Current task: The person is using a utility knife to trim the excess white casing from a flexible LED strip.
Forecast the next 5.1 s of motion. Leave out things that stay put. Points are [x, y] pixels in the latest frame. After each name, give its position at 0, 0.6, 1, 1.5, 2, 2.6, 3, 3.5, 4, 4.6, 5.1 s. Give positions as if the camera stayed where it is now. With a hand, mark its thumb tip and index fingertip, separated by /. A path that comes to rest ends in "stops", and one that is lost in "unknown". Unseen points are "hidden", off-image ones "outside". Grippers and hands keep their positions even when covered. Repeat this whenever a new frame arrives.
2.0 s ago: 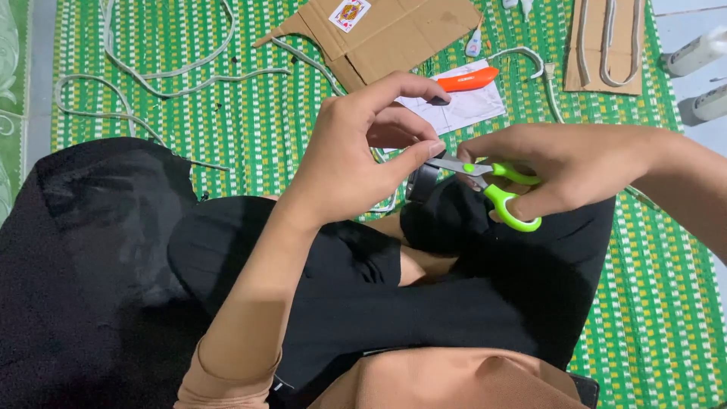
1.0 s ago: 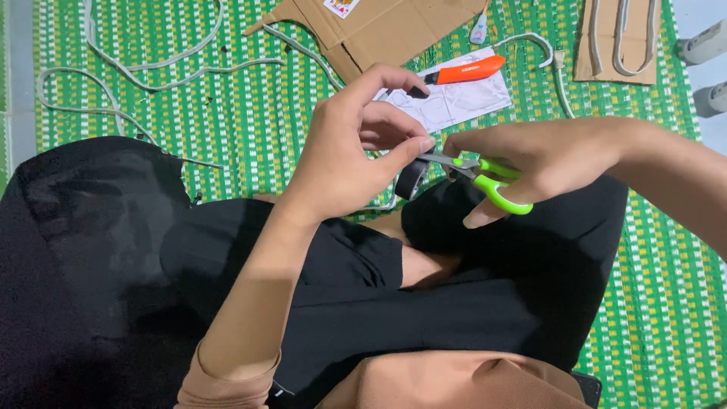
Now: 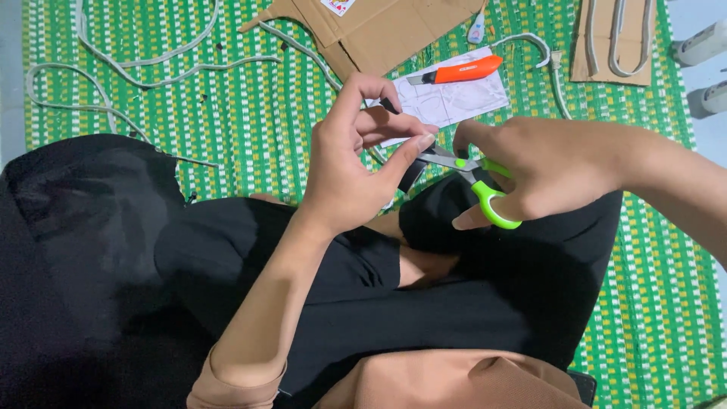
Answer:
green-handled scissors: [471, 172] [484, 176] [485, 174] [455, 163] [435, 158] [426, 156] [435, 132] stops
black electrical tape roll: [410, 175] [418, 183] [422, 189] [400, 158] [400, 158] [400, 158] [400, 158] [400, 158] [400, 158] [400, 158] hidden
small black tape piece: [389, 106] [417, 97] [425, 104] [399, 73] [380, 65] [387, 69] [380, 80] [383, 101] [379, 103] [432, 116] [409, 104]
small black tape piece: hidden hidden hidden [431, 128] [417, 112] [423, 114] [414, 120] [413, 136] [427, 142] [452, 153] [444, 162]
small black tape piece: hidden hidden hidden hidden hidden hidden hidden [437, 115] [450, 106] hidden hidden
left hand: [426, 146]/[399, 105] [432, 151]/[425, 97] [436, 158]/[433, 106] [424, 126]/[404, 72] [403, 126]/[380, 63] [416, 140]/[389, 67] [408, 143]/[383, 77] [400, 151]/[383, 97] [402, 148]/[379, 101] [432, 169]/[439, 123] [434, 165]/[439, 109]
right hand: [471, 223]/[471, 157] [494, 209]/[464, 173] [474, 226]/[460, 183] [464, 200]/[453, 155] [456, 153]/[465, 119] [438, 162]/[438, 157] [427, 138]/[422, 130] [422, 145]/[434, 117] [442, 140]/[447, 108] [465, 142]/[435, 123] [458, 152]/[430, 131]

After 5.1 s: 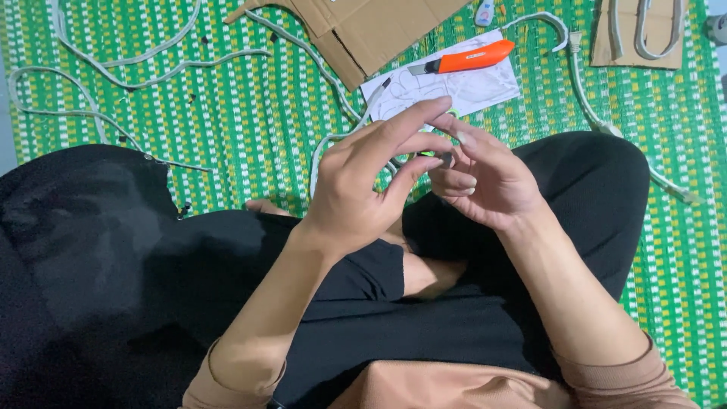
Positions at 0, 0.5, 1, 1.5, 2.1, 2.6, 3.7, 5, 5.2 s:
small black tape piece: [407, 92] [382, 78] [388, 107] [387, 109] [395, 104] [485, 109] [460, 110] [449, 94] [445, 92]
small black tape piece: [445, 160] [434, 133] hidden hidden [530, 134] [524, 186] [504, 184] [496, 181] [495, 178]
left hand: [435, 160]/[439, 102] [424, 147]/[380, 74] [434, 163]/[390, 105] [432, 160]/[389, 108] [435, 158]/[396, 100] [497, 188]/[485, 98] [500, 178]/[470, 102] [495, 176]/[457, 85] [495, 173]/[449, 84]
right hand: [464, 142]/[433, 118] [479, 131]/[459, 119] [444, 145]/[448, 140] [438, 149]/[443, 142] [544, 129]/[438, 135] [581, 147]/[442, 172] [501, 158]/[435, 170] [492, 180]/[428, 192] [492, 188]/[428, 199]

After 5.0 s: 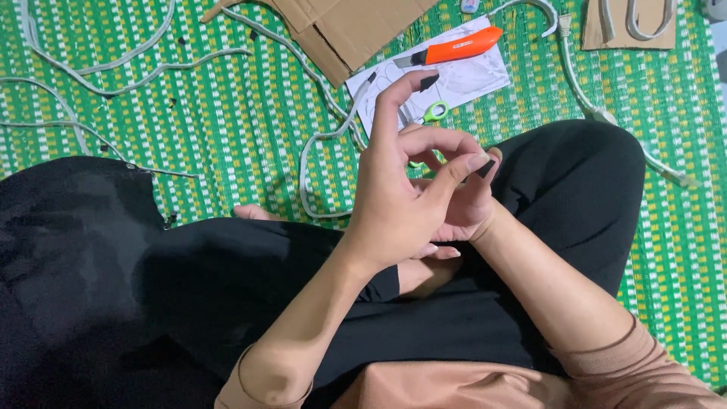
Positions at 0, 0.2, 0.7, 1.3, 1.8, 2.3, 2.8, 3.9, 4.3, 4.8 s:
small black tape piece: [428, 82] [424, 80] [429, 85] [430, 78] [431, 91] [440, 98] [468, 143] [475, 130] [471, 129] [470, 135]
left hand: [482, 165]/[436, 72] [481, 162]/[427, 71] [477, 155]/[431, 79] [498, 167]/[433, 75] [480, 174]/[438, 88] [483, 178]/[445, 95] [480, 183]/[471, 141] [492, 198]/[475, 138] [491, 196]/[470, 138] [496, 204]/[470, 140]
right hand: [482, 166]/[418, 182] [483, 174]/[419, 189] [479, 185]/[416, 200] [481, 188]/[418, 203] [485, 181]/[420, 197] [485, 179]/[418, 195] [489, 144]/[395, 170] [479, 140]/[405, 165] [474, 134]/[406, 161] [463, 131]/[386, 165]

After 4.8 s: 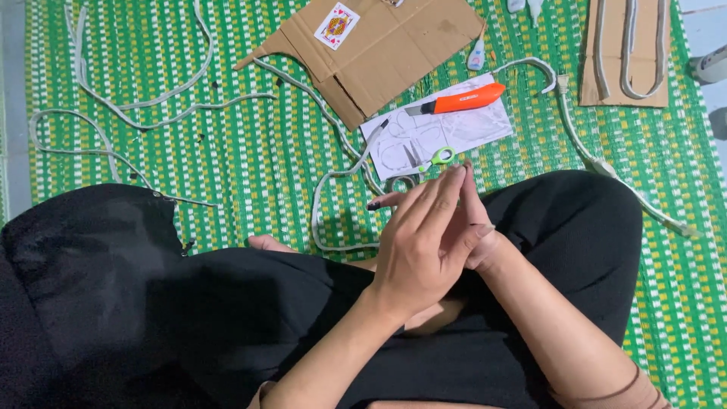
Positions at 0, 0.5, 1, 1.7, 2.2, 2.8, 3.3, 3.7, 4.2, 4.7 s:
small black tape piece: [374, 206] [375, 200] [372, 199] [424, 149] hidden hidden hidden hidden hidden hidden
left hand: [488, 224]/[464, 168] [480, 221]/[456, 166] [472, 214]/[448, 163] [443, 193]/[433, 174] [356, 87]/[355, 93] [373, 110]/[376, 110] [379, 119]/[379, 116] [381, 103]/[380, 95] [398, 121]/[383, 77] [388, 118]/[381, 79]
right hand: [461, 162]/[391, 192] [458, 158]/[382, 196] [452, 157]/[380, 196] [452, 139]/[426, 149] [432, 62]/[432, 74] [421, 65]/[416, 78] [422, 67]/[417, 83] [408, 84]/[407, 103] [406, 85]/[404, 81] [403, 96]/[404, 101]

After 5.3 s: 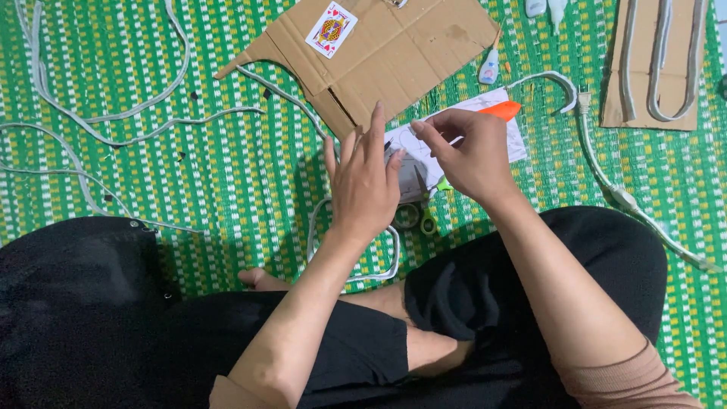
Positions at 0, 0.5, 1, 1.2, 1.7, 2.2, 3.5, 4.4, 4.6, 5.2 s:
orange utility knife: [473, 118] [473, 118] [459, 133] [452, 133] [402, 166] [391, 142] [549, 289] outside outside outside
white LED strip with black-taped end: [354, 278] [354, 278] [336, 274] [333, 270] [327, 277] [323, 277] hidden hidden hidden hidden
left hand: [401, 149]/[379, 104] [373, 174]/[356, 132] [379, 158]/[376, 149] [378, 147]/[381, 153] [350, 143]/[362, 155] [324, 136]/[338, 141] outside outside outside outside
right hand: [420, 129]/[424, 134] [464, 119]/[470, 106] [460, 146]/[451, 117] [452, 143]/[447, 122] [409, 186]/[416, 159] [390, 152]/[393, 158] [563, 297]/[496, 283] outside outside outside

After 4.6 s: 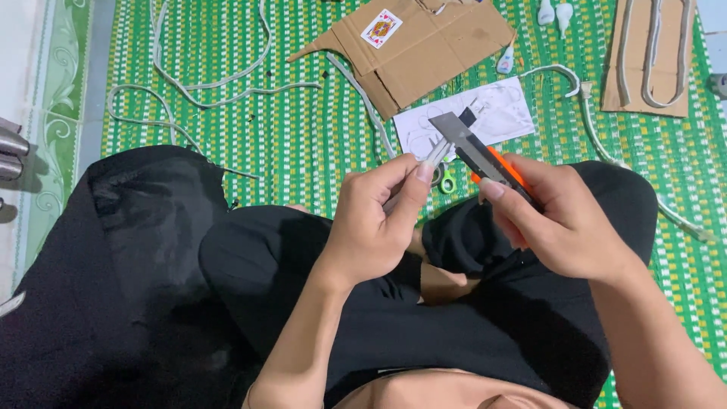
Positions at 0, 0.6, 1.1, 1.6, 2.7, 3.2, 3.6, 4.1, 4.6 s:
orange utility knife: [485, 162] [487, 170] [481, 172] [496, 169] [469, 160] [459, 170] [472, 159] [490, 109] [637, 52]
white LED strip with black-taped end: [432, 161] [339, 233] [339, 232] [334, 232] [340, 238] [337, 246] [332, 246] [331, 248] [462, 153]
left hand: [426, 176]/[421, 204] [426, 167]/[418, 202] [427, 170]/[421, 204] [400, 151]/[408, 181] [408, 161]/[417, 180] [401, 152]/[415, 196] [409, 164]/[424, 203] [429, 162]/[438, 193] [435, 162]/[450, 176]
right hand: [490, 189]/[488, 206] [490, 190]/[483, 206] [485, 190]/[480, 209] [495, 188]/[484, 186] [470, 173]/[490, 150] [460, 186]/[470, 150] [473, 174]/[478, 146] [461, 140]/[462, 155] [594, 57]/[588, 74]

